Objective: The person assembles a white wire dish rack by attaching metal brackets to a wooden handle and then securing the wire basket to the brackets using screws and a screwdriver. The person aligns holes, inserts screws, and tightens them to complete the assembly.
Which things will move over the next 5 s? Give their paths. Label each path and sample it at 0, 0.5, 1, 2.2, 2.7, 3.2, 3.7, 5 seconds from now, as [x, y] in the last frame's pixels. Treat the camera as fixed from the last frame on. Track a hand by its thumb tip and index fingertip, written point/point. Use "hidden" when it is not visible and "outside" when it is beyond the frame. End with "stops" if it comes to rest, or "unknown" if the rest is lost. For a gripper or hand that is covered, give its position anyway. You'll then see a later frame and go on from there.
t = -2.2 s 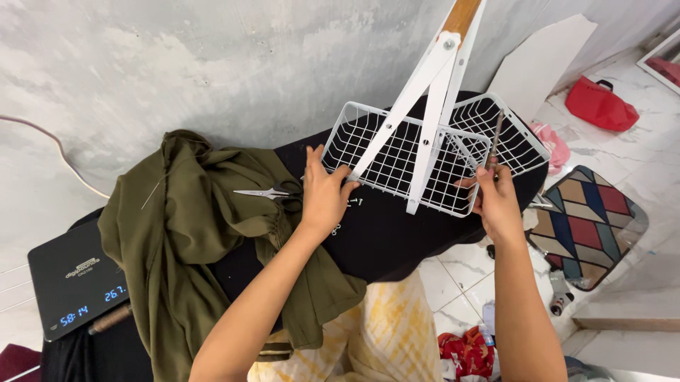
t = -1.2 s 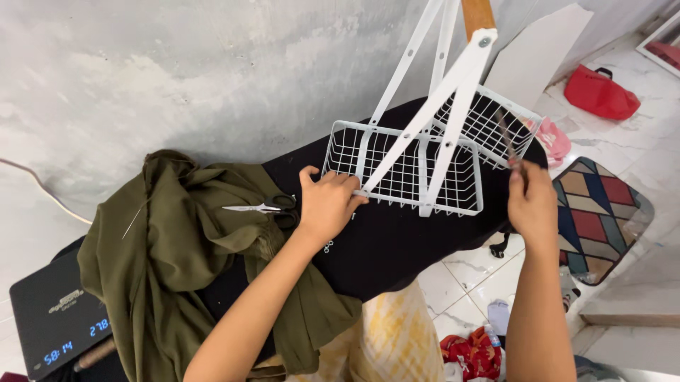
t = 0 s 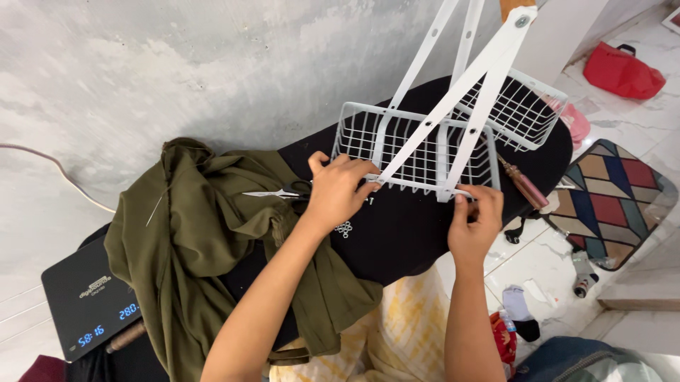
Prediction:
white metal bracket frame with wooden handle: [467, 85] [476, 84] [467, 83] [456, 85] [461, 82] [449, 81] [453, 80] [456, 79]
left hand: [377, 186]/[374, 178] [382, 186]/[379, 181] [379, 184]/[376, 178] [382, 179]/[379, 172] [389, 176]/[383, 167] [388, 163]/[383, 158] stops
right hand: [459, 194]/[461, 187] [469, 194]/[467, 188] [441, 198]/[461, 182] [456, 183]/[466, 170] [465, 190]/[488, 168] [410, 214]/[411, 202] [397, 216]/[398, 204] [401, 173]/[407, 170]

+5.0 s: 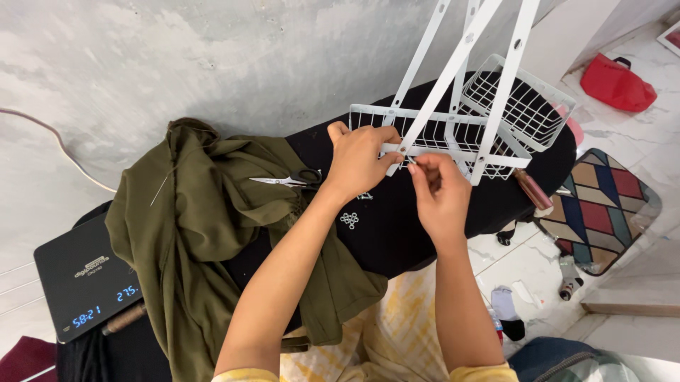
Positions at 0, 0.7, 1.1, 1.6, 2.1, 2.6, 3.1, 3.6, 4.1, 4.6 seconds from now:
small silver screw: [411, 161] [403, 152] [403, 151] [404, 149] [401, 149] [402, 152] stops
right hand: [412, 165]/[418, 162] [403, 153]/[405, 159] [403, 151]/[409, 160] [407, 145]/[411, 148] [382, 194]/[382, 193] [351, 214]/[355, 204] [427, 141]/[430, 135] [409, 151]/[405, 148] stops

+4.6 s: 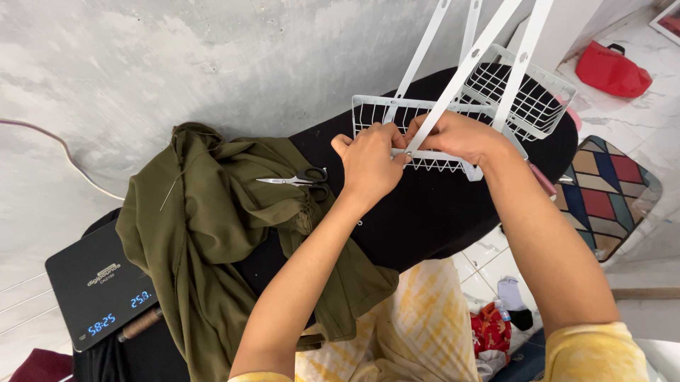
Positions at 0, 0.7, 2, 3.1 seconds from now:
white metal bracket frame with wooden handle: [479, 69] [481, 71] [479, 73] [492, 76]
screwdriver with pink handle: [541, 178] [541, 178] [541, 178] [530, 206]
left hand: [408, 160]/[398, 153] [409, 161]/[399, 152] [405, 161]/[398, 153] [425, 173]/[420, 167]
right hand: [413, 148]/[408, 147] [412, 140]/[406, 146] [422, 130]/[417, 131] [529, 243]/[543, 225]

